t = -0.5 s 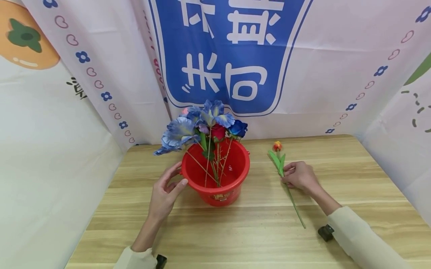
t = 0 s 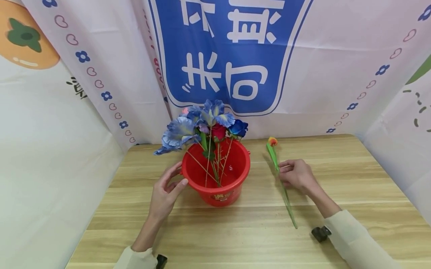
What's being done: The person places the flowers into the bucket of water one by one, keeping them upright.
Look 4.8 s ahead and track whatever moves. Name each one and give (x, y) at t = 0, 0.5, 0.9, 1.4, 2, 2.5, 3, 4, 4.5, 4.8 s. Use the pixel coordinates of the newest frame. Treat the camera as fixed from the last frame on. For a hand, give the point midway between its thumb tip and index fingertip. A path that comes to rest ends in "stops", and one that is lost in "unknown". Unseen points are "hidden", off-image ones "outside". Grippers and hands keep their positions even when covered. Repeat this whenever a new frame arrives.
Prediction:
red and yellow tulip: (279, 176) (279, 161) (275, 150) (266, 134) (255, 114) (244, 117) (233, 133) (228, 147) stops
right hand: (272, 172) (272, 157) (269, 147) (259, 134) (248, 112) (237, 115) (226, 134) (231, 141) (245, 144) (258, 148)

